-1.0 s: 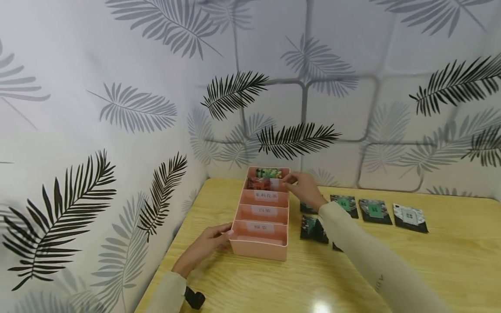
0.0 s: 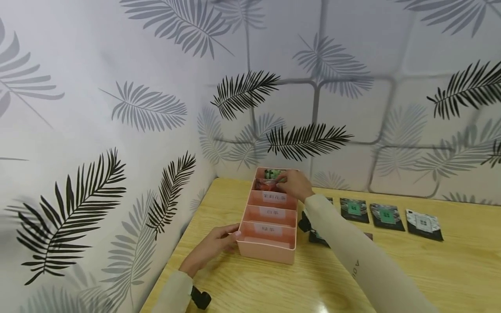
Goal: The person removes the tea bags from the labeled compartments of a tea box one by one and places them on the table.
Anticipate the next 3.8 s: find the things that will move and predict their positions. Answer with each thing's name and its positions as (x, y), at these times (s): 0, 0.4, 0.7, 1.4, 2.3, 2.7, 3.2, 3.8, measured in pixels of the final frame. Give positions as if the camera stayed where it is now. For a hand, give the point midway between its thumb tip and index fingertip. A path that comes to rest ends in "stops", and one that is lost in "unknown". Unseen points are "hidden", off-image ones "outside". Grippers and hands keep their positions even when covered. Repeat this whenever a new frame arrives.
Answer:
red and black tea bag: (266, 185) (268, 185) (267, 185) (276, 179) (298, 185) (313, 191) (327, 202) (347, 209)
right hand: (275, 181) (274, 184) (274, 182) (286, 171) (306, 175) (319, 180) (334, 190) (354, 197)

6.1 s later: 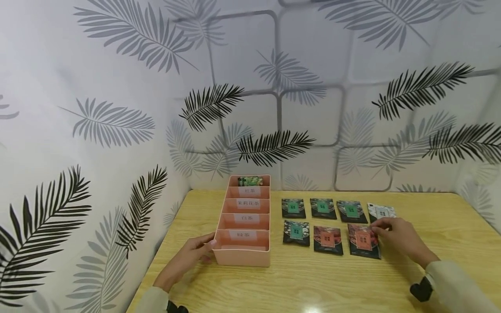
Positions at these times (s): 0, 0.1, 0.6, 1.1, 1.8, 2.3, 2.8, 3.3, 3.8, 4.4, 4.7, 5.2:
right hand: (361, 222) (361, 223) (362, 225) (363, 214) (340, 201) (320, 192) (292, 186) (272, 181) (258, 177) (258, 176) (257, 177) (256, 179)

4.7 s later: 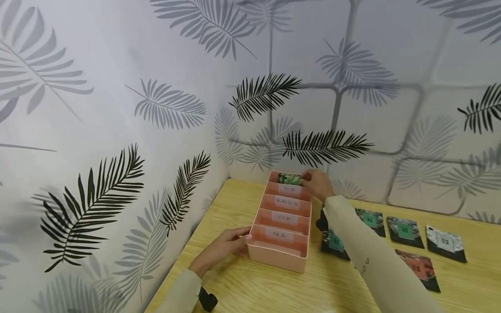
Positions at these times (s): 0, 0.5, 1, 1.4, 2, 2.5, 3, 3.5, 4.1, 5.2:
green and black tea bag: (290, 180) (292, 180) (298, 175) (306, 174) (317, 183) (337, 195) (354, 207) (372, 218) (395, 230) (450, 255)
right hand: (298, 177) (297, 179) (305, 170) (314, 167) (325, 175) (344, 184) (361, 196) (377, 204) (400, 216) (453, 238)

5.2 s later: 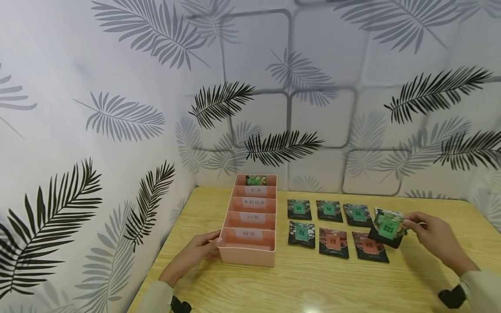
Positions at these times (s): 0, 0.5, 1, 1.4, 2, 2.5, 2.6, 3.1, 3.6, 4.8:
green and black tea bag: (387, 228) (404, 239) (410, 248) (409, 250) (407, 250) stops
right hand: (392, 214) (404, 221) (406, 228) (402, 229) (401, 229) (397, 220) (392, 218) (374, 208) (353, 201) (301, 185)

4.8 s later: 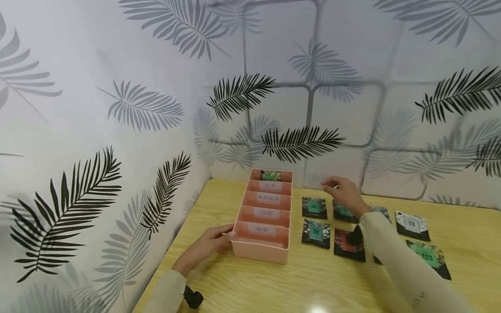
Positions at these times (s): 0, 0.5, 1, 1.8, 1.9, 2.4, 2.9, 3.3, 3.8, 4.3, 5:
green and black tea bag: (271, 176) (271, 176) (271, 176) (271, 175) (271, 175) (270, 176) (270, 174) (274, 168) (282, 168) (297, 179) (309, 194)
right hand: (317, 183) (296, 177) (286, 175) (278, 171) (278, 172) (275, 175) (276, 170) (281, 162) (291, 161) (305, 170) (316, 182)

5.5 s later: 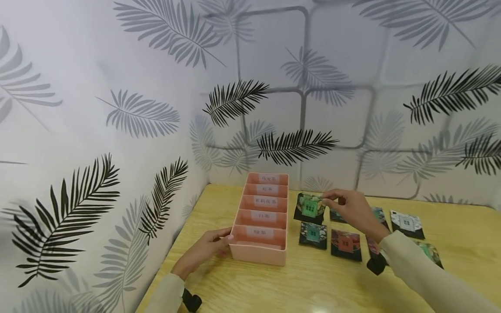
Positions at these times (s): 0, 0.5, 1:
green and black tea bag: (310, 209) (314, 224) (315, 243)
right hand: (318, 196) (322, 210) (323, 226)

